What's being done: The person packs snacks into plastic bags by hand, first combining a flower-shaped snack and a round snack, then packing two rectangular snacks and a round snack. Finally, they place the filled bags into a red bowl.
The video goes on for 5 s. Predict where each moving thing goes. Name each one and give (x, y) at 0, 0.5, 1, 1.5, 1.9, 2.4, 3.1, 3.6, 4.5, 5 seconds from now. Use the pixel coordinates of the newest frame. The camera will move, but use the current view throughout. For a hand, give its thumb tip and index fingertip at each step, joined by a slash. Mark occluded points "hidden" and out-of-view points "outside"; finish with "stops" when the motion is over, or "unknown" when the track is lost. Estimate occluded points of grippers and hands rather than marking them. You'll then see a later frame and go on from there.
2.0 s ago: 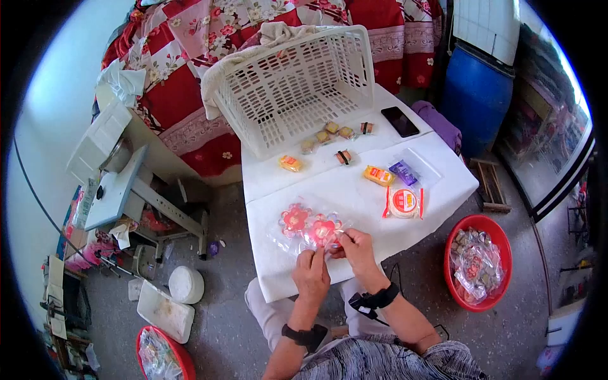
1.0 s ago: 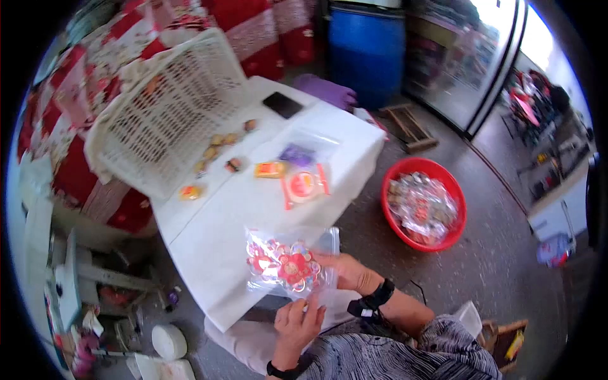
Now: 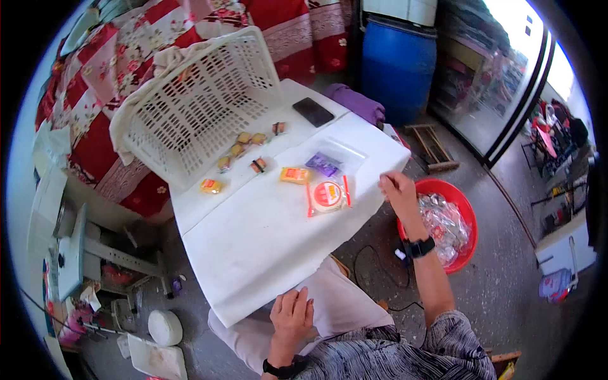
clear plastic zip bag: (334, 157) (330, 151) (282, 156) (250, 289) (245, 283) (235, 257) (216, 267) (209, 278) (250, 297) (249, 297)
clear plastic zip bag: hidden hidden hidden (251, 288) (247, 282) (244, 248) (261, 217) (269, 217) stops
left hand: (308, 299)/(303, 287) (290, 305)/(284, 296) (271, 295)/(253, 283) (221, 296)/(228, 298) (212, 285)/(217, 286) (206, 280)/(212, 280) (213, 288)/(213, 279) (200, 301)/(200, 297) (226, 271)/(230, 273) (214, 278)/(214, 278)
right hand: (382, 176)/(382, 176) (343, 153)/(347, 154) (300, 193)/(290, 189) (288, 281)/(285, 273) (279, 267)/(276, 272) (265, 239)/(275, 247) (244, 234)/(251, 218) (243, 253)/(241, 251) (260, 274)/(258, 277) (259, 288)/(274, 286)

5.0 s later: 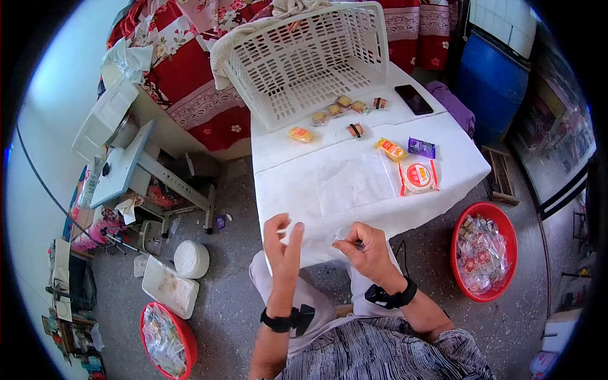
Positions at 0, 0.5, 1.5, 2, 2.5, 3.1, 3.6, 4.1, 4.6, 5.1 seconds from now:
clear plastic zip bag: (321, 249) (330, 253) (332, 263) (340, 246) (297, 203) (285, 199) (291, 180) (298, 191) (302, 193) (311, 192)
small wrapped square layered cake: (356, 130) (356, 130) (356, 130) (356, 130) (356, 130) (356, 130) (356, 130) (353, 129) (329, 197) (317, 206)
left hand: (292, 219)/(290, 220) (329, 246)/(330, 247) (328, 252)/(323, 253) (342, 265)/(342, 245) (283, 229)/(279, 218) (291, 231)/(293, 219) (296, 208)/(297, 195) (297, 221)/(300, 206) (302, 215)/(303, 205) (310, 224)/(312, 210)
right hand: (335, 242)/(351, 245) (326, 266)/(338, 253) (339, 258)/(338, 265) (345, 233)/(345, 221) (322, 205)/(315, 195) (321, 195)/(316, 185) (307, 209)/(307, 203) (349, 135)/(353, 129) (335, 196)/(329, 193) (327, 207)/(329, 207)

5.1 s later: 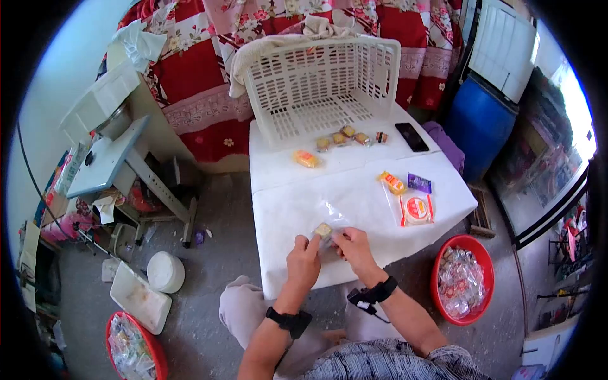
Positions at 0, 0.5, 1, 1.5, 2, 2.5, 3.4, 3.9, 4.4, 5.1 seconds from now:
clear plastic zip bag: (318, 217) (313, 212) (312, 215) (314, 216) (313, 211) (312, 210) (303, 214) (301, 214) (306, 220) (298, 221)
small wrapped square layered cake: (323, 231) (310, 199) (297, 193) stops
small wrapped square layered cake: (323, 143) (323, 143) (323, 143) (329, 142) (349, 233) (321, 236) (285, 212) (283, 208) (277, 208) (277, 208)
left hand: (313, 249)/(318, 235) (309, 248)/(314, 234) (305, 252)/(310, 237) (307, 254)/(310, 239) (305, 244)/(306, 235) (303, 240)/(305, 233) (299, 244)/(302, 231) (293, 240)/(296, 228) (297, 246)/(300, 234) (298, 253)/(299, 243)
right hand: (331, 233)/(331, 232) (342, 204)/(320, 203) (322, 141)/(326, 145) (323, 142)/(326, 140) (354, 223)/(348, 231) (330, 245)/(326, 236) (299, 252)/(292, 227) (296, 256)/(289, 229) (304, 260)/(296, 238) (327, 239)/(325, 234)

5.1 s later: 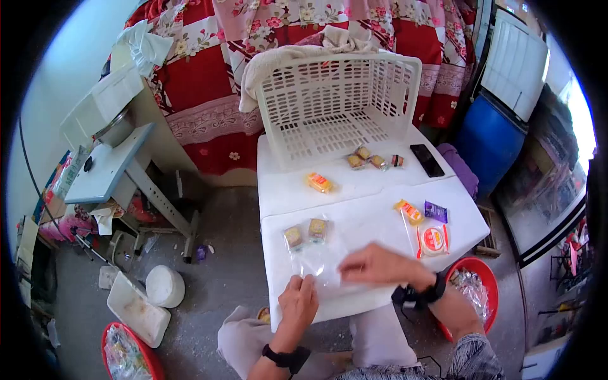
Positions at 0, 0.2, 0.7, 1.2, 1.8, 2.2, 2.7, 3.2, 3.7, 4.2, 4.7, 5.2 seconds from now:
small wrapped square layered cake: (354, 161) (354, 161) (354, 165) (356, 289) (341, 285) (330, 261) (308, 252) (316, 247) stops
small wrapped square layered cake: (377, 161) (377, 161) (377, 161) (377, 161) (377, 161) (377, 161) (377, 161) (377, 161) (377, 161) (376, 163) (348, 288) (322, 266)
left hand: (311, 285)/(312, 276) (312, 286)/(314, 278) (315, 286)/(315, 277) (320, 284)/(320, 277) (327, 277)/(326, 271) (328, 286)/(329, 271) (319, 282)/(320, 271) (316, 281)/(319, 273) (321, 287)/(322, 277) stops
right hand: (345, 277)/(342, 270) (355, 174)/(358, 175) (352, 164)/(361, 152) (360, 299)/(363, 280) (345, 290)/(348, 278) (344, 279)/(350, 268) (326, 287)/(323, 281) (322, 280)/(320, 264) (377, 186)/(379, 188) (371, 163)/(381, 160) (349, 296)/(354, 284) (344, 283)/(337, 269)

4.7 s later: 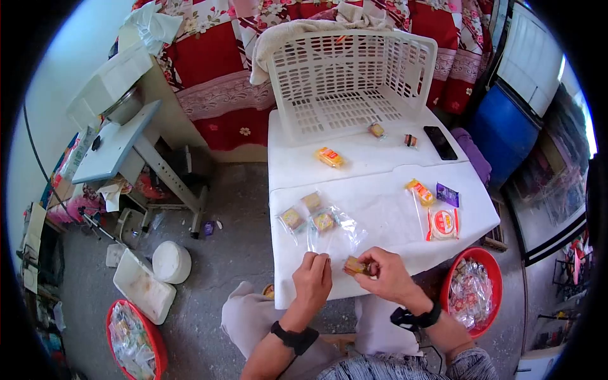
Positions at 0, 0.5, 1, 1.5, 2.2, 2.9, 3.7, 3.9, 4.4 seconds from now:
small wrapped square layered cake: (355, 266) (329, 241) (312, 239) (310, 234) stops
small wrapped square layered cake: (376, 130) (376, 130) (376, 130) (376, 130) (374, 130) (354, 260) (339, 240) (342, 229) (342, 229)
left hand: (327, 259)/(327, 256) (328, 263)/(330, 253) (327, 262)/(327, 251) (322, 265)/(323, 251) (326, 269)/(326, 251) (325, 256)/(325, 253) (328, 257)/(329, 248) (332, 263)/(334, 252) (334, 273)/(338, 265)
right hand: (356, 274)/(361, 262) (351, 260)/(345, 246) (334, 267)/(326, 258) (334, 273)/(329, 264) (371, 133)/(378, 129) (358, 268)/(364, 255) (345, 261)/(348, 250) (345, 258)/(345, 246) (366, 277)/(365, 279)

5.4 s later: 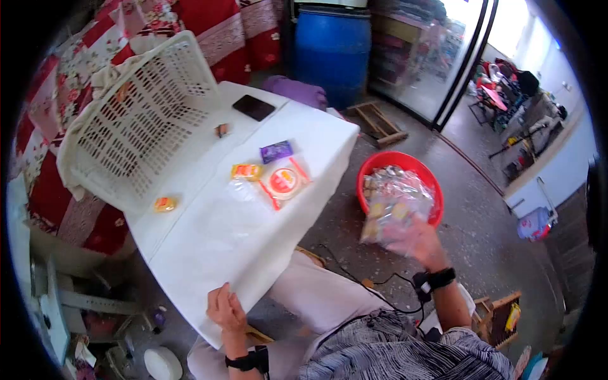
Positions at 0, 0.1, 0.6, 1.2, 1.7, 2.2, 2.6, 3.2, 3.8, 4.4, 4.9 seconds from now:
clear plastic zip bag: (394, 224) (403, 207) (388, 222) (192, 269) (196, 264) (194, 265) (195, 267) (196, 269) (196, 274) (230, 283) (341, 262)
small wrapped square layered cake: (166, 262) (166, 262) (166, 262) (166, 262) (166, 262) (166, 262) (166, 262) (166, 262) (166, 262) (202, 274) (312, 257)
small wrapped square layered cake: (169, 284) (169, 284) (169, 284) (169, 284) (169, 284) (169, 284) (169, 284) (169, 284) (169, 284) (206, 296) (313, 280)
small wrapped square layered cake: (184, 261) (184, 261) (184, 261) (184, 261) (184, 261) (184, 261) (184, 261) (184, 261) (184, 261) (219, 272) hidden
small wrapped square layered cake: (187, 280) (187, 280) (187, 280) (187, 280) (187, 280) (187, 280) (187, 280) (187, 280) (187, 280) (223, 293) hidden
small wrapped square layered cake: (204, 258) (204, 258) (204, 258) (204, 258) (204, 258) (204, 258) (204, 258) (204, 258) (204, 258) (241, 271) (343, 253)
small wrapped square layered cake: (222, 130) (222, 130) (222, 130) (222, 130) (220, 130) (209, 159) (197, 200) (227, 270) (204, 284) (242, 291) (344, 277)
left hand: (230, 291)/(227, 281) (231, 290)/(229, 280) (235, 285)/(232, 277) (214, 294)/(203, 288) (234, 270)/(220, 267) (227, 281)/(223, 279) (227, 279)/(223, 283) (218, 279)/(221, 282) (241, 296)/(219, 283) (260, 300)/(258, 282) (267, 303)/(247, 284)
right hand: (416, 212)/(398, 205) (422, 202)/(406, 196) (408, 204)/(389, 201) (244, 239)/(242, 235) (212, 131)/(220, 129) (218, 137)/(219, 127) (199, 198)/(194, 187) (233, 269)/(235, 261) (235, 269)/(236, 274) (261, 270)/(252, 277) (359, 257)/(342, 247)

